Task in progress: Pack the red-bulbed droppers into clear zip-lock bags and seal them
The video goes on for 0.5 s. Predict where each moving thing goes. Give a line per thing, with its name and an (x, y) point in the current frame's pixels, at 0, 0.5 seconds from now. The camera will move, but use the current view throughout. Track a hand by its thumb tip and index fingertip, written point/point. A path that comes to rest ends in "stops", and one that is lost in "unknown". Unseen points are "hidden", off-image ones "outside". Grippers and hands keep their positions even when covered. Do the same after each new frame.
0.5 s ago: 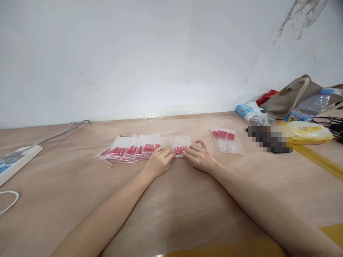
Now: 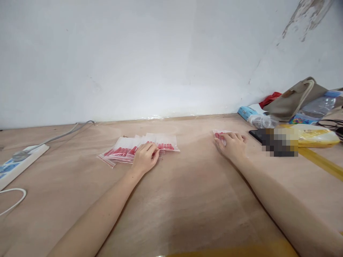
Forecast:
clear zip-lock bag filled with red droppers: (167, 143) (160, 146)
bunch of red-bulbed droppers with clear bag: (226, 139) (205, 143)
left hand: (156, 150)/(157, 153) (164, 152)/(160, 152)
right hand: (218, 139)/(222, 137) (193, 152)/(193, 142)

